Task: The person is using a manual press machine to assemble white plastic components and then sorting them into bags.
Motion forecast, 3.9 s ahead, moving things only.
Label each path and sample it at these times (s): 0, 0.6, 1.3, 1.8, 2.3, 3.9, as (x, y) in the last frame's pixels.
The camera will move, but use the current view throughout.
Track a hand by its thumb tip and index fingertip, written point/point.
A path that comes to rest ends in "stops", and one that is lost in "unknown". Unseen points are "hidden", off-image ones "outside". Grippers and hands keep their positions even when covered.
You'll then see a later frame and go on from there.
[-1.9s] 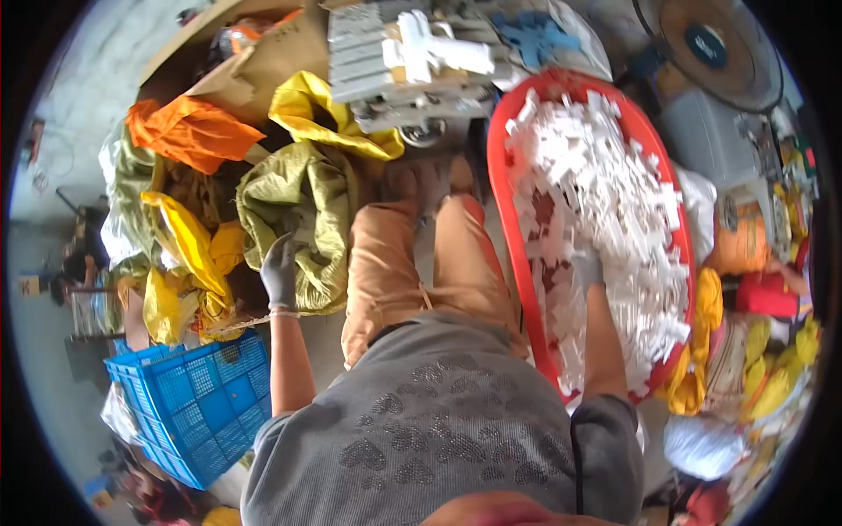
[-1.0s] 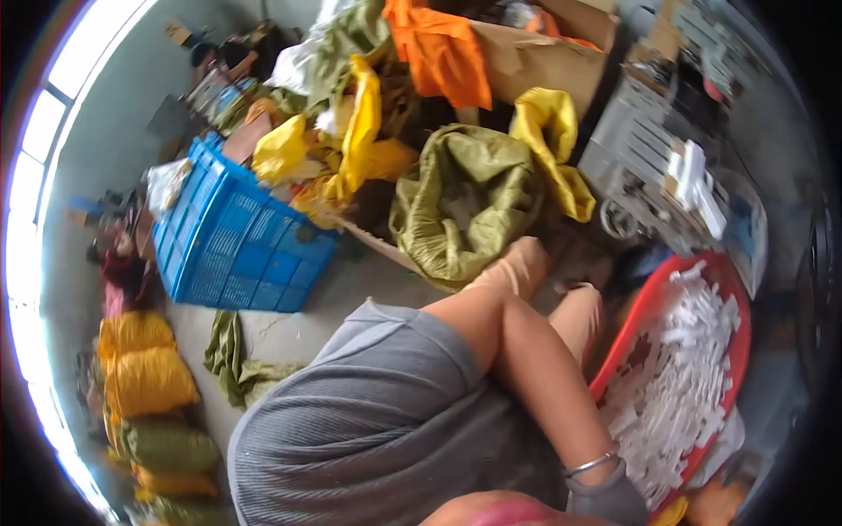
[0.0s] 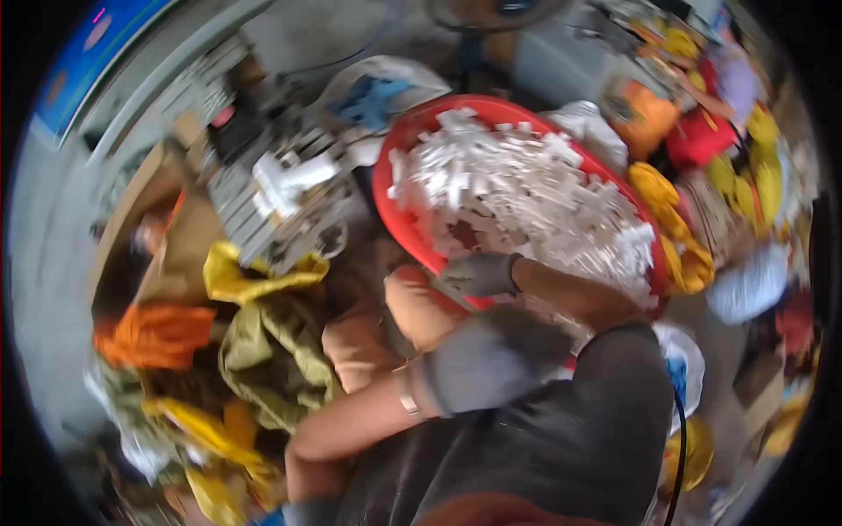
left hand: (552, 379)/(560, 364) (422, 350)/(422, 338) (390, 336)/(390, 325) (266, 249)/(258, 231) (268, 206)/(262, 189) (266, 216)/(259, 197)
right hand: (458, 286)/(456, 283) (469, 177)/(474, 153) (509, 252)/(506, 241) (513, 254)/(513, 236) (511, 268)/(512, 260) unknown

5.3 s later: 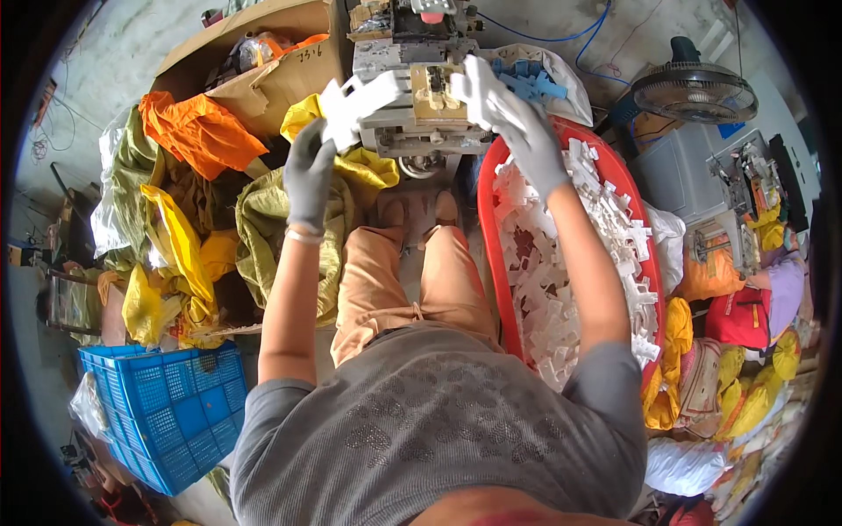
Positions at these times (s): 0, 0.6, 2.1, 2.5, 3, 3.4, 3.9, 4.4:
white plastic toy gun: (353, 105) (283, 225) hidden hidden hidden hidden hidden hidden
white plastic toy gun: (479, 92) (448, 103) (448, 103) (448, 103) (378, 92) (285, 217) hidden hidden
white plastic toy gun: hidden hidden (536, 260) (550, 248) (496, 99) (444, 94) stops
left hand: (331, 144)/(322, 124) (274, 250)/(272, 241) (301, 216)/(300, 208) (412, 105)/(408, 82) (356, 123)/(346, 105) (276, 238)/(268, 232) (316, 294)/(313, 292) (317, 296)/(313, 292)
right hand: (503, 127)/(507, 95) (514, 148)/(512, 123) (532, 274)/(544, 263) (546, 269)/(553, 252) (510, 132)/(512, 102) (474, 110)/(463, 80) (525, 275)/(528, 266) (518, 273)/(516, 252)

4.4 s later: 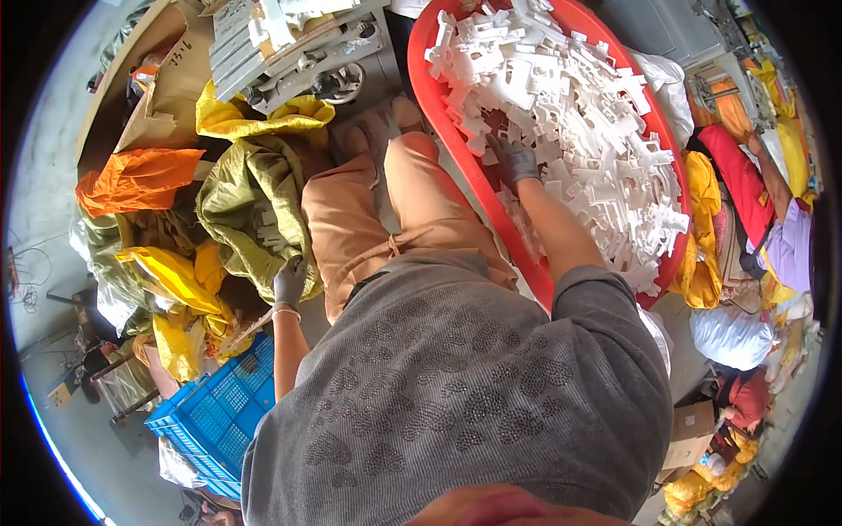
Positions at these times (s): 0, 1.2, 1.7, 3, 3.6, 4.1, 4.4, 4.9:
white plastic toy gun: (289, 16) (289, 16) (289, 16) (254, 220) hidden hidden hidden hidden
white plastic toy gun: hidden hidden (498, 145) (273, 24) (273, 24) (273, 24) (290, 8) (198, 150)
white plastic toy gun: hidden hidden hidden hidden (502, 141) (522, 129) (517, 112) outside
left hand: (302, 261)/(299, 258) (296, 262)/(293, 257) (236, 161)/(229, 144) (244, 244)/(235, 241) (282, 252)/(278, 245) (224, 138)/(214, 124) (274, 37)/(263, 16) (215, 175)/(199, 169)
right hand: (503, 157)/(493, 135) (523, 178)/(518, 178) (509, 163)/(513, 142) (427, 24)/outside (496, 161)/(513, 141) (529, 139)/(518, 135) (528, 137)/(518, 128) (373, 7)/outside

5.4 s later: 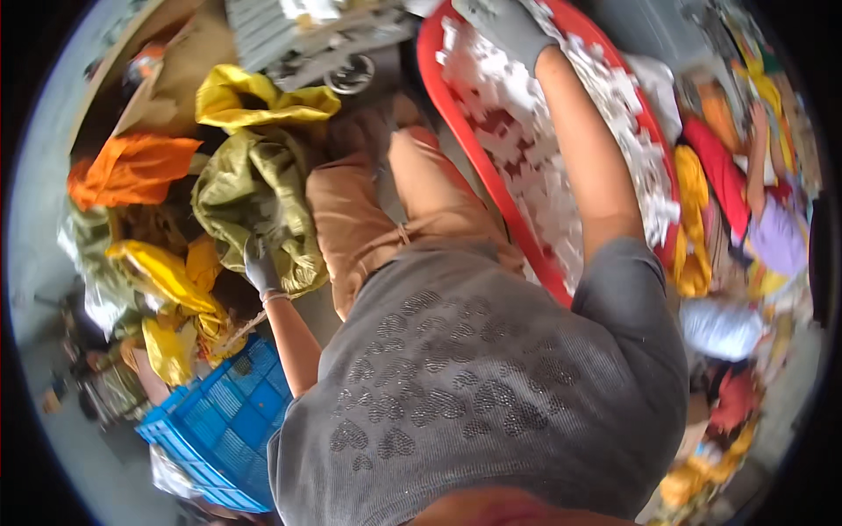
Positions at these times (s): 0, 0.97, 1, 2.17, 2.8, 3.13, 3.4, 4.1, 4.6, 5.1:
white plastic toy gun: (311, 8) (311, 8) (311, 8) (312, 3) (261, 206) hidden hidden hidden hidden hidden
white plastic toy gun: hidden hidden hidden (498, 29) outside stops
left hand: (260, 239)/(249, 235) (296, 221)/(293, 214) (294, 221)/(291, 214) (278, 35)/(258, 18) (247, 226)/(234, 225) (273, 231)/(271, 226) (287, 210)/(286, 205) (286, 228)/(284, 222) (290, 211)/(290, 204) (265, 142)/(264, 129)
right hand: (460, 13)/outside (477, 147)/(471, 139) (480, 144)/(475, 135) (546, 63)/(538, 40) outside (566, 165)/(575, 154) (613, 215)/(628, 213) (511, 150)/(512, 149) (550, 157)/(563, 144) (561, 184)/(566, 176)

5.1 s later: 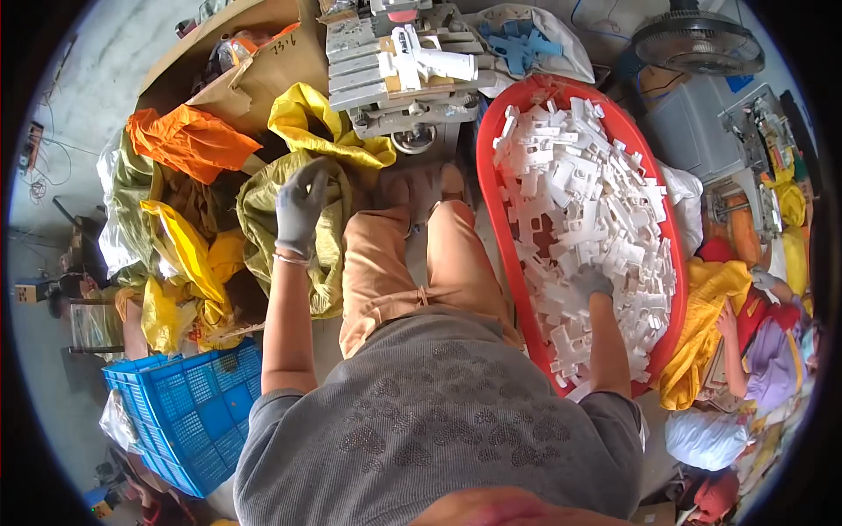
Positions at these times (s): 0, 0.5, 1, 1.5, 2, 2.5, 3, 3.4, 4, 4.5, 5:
white plastic toy gun: (421, 59) (421, 59) (397, 24) (270, 183) (283, 206) hidden hidden hidden hidden hidden hidden
white plastic toy gun: hidden hidden (592, 186) (417, 56) (418, 68) (418, 68) (418, 68) (418, 68) (425, 50) (283, 155) hidden
white plastic toy gun: hidden hidden hidden hidden hidden hidden (500, 240) (489, 197) (546, 168) (412, 62) (420, 63)
left hand: (322, 174)/(325, 162) (385, 73)/(381, 49) (365, 52)/(358, 37) (263, 214)/(256, 204) (276, 235)/(270, 228) (300, 243)/(296, 237) (472, 242)/(470, 209) (479, 222)/(488, 201) (389, 66)/(382, 35) (275, 187)/(265, 174) (283, 237)/(276, 231)
right hand: (577, 278)/(583, 271) (579, 310)/(572, 290) (587, 211)/(594, 193) (466, 69)/(444, 45) (506, 84)/(501, 51) (541, 264)/(544, 249) (537, 227)/(532, 211) (476, 236)/(493, 205) (575, 202)/(562, 180) (462, 79)/(440, 55) (558, 198)/(559, 191)

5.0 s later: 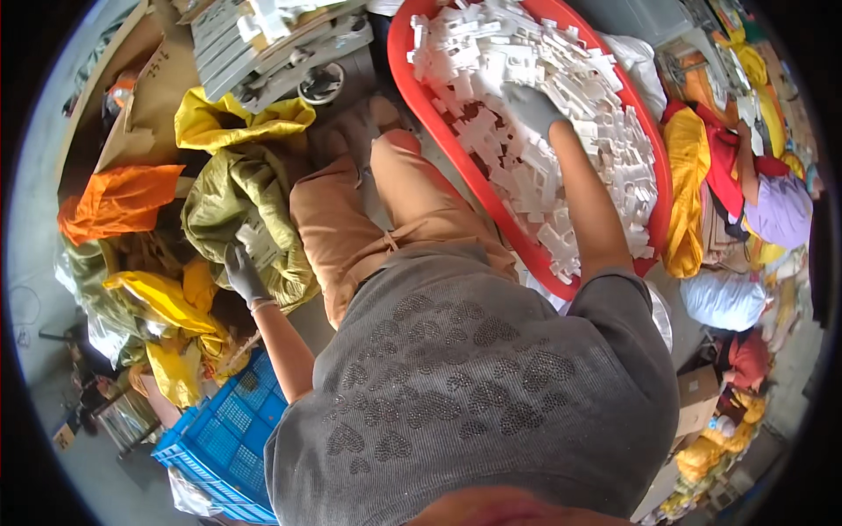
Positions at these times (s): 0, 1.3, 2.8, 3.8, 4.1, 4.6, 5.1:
white plastic toy gun: (274, 16) (274, 16) (250, 228) hidden hidden hidden hidden
white plastic toy gun: hidden (380, 128) (276, 15) (276, 15) (276, 15) (276, 15) (232, 3)
white plastic toy gun: hidden hidden hidden (473, 118) (407, 175) (445, 144) outside
left hand: (237, 247)/(230, 244) (377, 151)/(375, 130) (230, 251)/(224, 246) (405, 174)/(404, 154) (371, 175)/(383, 170) (259, 110)/(259, 98) (223, 50)/(208, 39)
right hand: (498, 94)/(498, 87) (404, 176)/(409, 130) (456, 33)/(445, 12) (490, 132)/(508, 103) (466, 140)/(453, 120) (482, 144)/(470, 126) (454, 10)/outside

